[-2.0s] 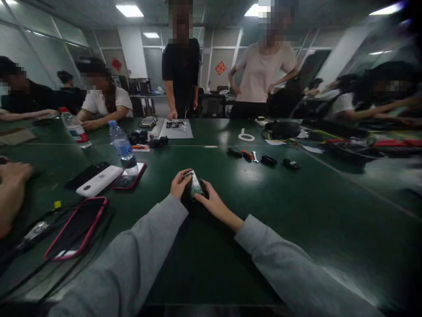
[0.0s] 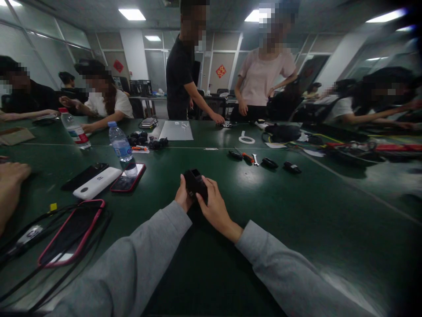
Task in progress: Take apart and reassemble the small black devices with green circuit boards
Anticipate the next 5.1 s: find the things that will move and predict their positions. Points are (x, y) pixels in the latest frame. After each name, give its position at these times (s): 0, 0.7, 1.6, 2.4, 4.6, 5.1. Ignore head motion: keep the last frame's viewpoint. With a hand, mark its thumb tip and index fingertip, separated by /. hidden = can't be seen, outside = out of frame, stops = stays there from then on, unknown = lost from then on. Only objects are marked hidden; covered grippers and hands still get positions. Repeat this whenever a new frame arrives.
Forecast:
green circuit board: hidden (190, 187) (190, 182) (207, 172) hidden hidden
black plastic device case: (196, 185) (210, 178) (208, 188) (207, 190) hidden hidden
left hand: (182, 175)/(198, 177) (181, 174)/(192, 179) (183, 169)/(191, 173) (185, 170)/(183, 163) (185, 179)/(183, 170) (185, 180)/(183, 171)
right hand: (200, 194)/(203, 177) (218, 176)/(213, 180) (205, 191)/(206, 171) (206, 180)/(209, 170) unknown

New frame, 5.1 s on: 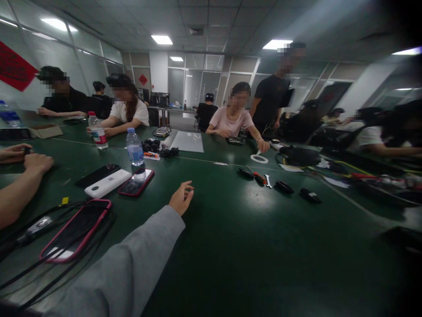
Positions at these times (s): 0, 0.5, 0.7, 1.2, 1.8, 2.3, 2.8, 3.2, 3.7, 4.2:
green circuit board: hidden (303, 185) (217, 180) (192, 193) (194, 197) (196, 201) (196, 198) (197, 200) (198, 197) (202, 192)
black plastic device case: hidden (297, 184) (212, 182) (192, 201) (202, 201) (209, 197) (214, 194) (218, 197) (216, 205) (211, 212)
left hand: (192, 191)/(192, 182) (191, 189)/(190, 181) (192, 188)/(190, 182) (192, 186)/(189, 183) (193, 187)/(205, 193) (191, 185)/(203, 191) (188, 184)/(199, 188) (189, 184)/(199, 189) (192, 189)/(198, 188) (206, 197)/(198, 178)

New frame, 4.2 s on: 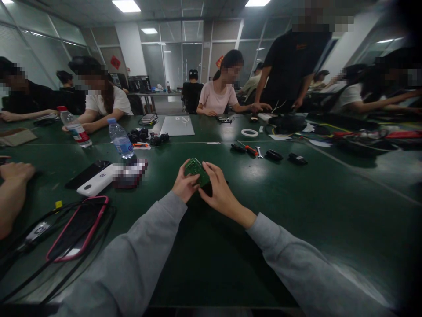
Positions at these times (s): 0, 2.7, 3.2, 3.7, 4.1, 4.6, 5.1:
green circuit board: hidden hidden hidden (297, 165) (189, 183) (193, 179) (193, 179)
black plastic device case: hidden hidden hidden (294, 166) (189, 189) (191, 185) (194, 185)
left hand: (200, 176)/(191, 160) (184, 178)/(182, 164) (183, 178)/(182, 164) (186, 178)/(184, 165) (189, 173)/(185, 168) (193, 172)/(191, 172) (189, 170)/(188, 168)

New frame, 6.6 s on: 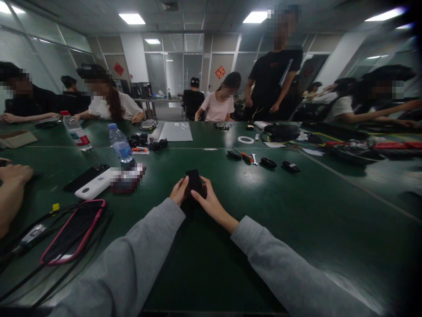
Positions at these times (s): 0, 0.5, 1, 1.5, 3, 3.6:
green circuit board: hidden hidden (188, 190) (189, 187) (190, 184) (190, 175)
black plastic device case: (194, 184) (195, 186) (196, 185) (201, 180) (205, 185) hidden
right hand: (194, 192)/(199, 177) (193, 195)/(198, 177) (191, 197)/(199, 177) (199, 188)/(207, 176) (210, 182)/(211, 173) (199, 192)/(196, 175)

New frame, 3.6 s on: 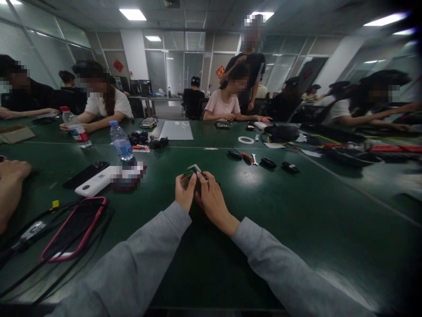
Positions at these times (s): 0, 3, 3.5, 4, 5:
green circuit board: hidden hidden hidden (278, 173) (190, 177)
black plastic device case: hidden hidden hidden (274, 175) (190, 184)

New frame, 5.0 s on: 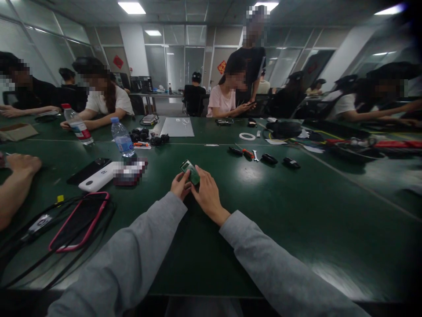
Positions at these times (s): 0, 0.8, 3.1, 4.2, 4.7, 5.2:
green circuit board: (191, 173) (190, 180) (202, 176) (192, 181) stops
black plastic device case: (191, 180) (197, 177) (209, 174) (204, 172) (211, 173) (211, 189)
left hand: (189, 170)/(186, 171) (190, 171)/(189, 168) (173, 166)/(188, 169) (189, 170)/(191, 172) stops
right hand: (194, 185)/(195, 167) (199, 177)/(199, 171) (209, 173)/(211, 166) (207, 176)/(211, 166) (217, 168)/(216, 168) (213, 169)/(206, 170)

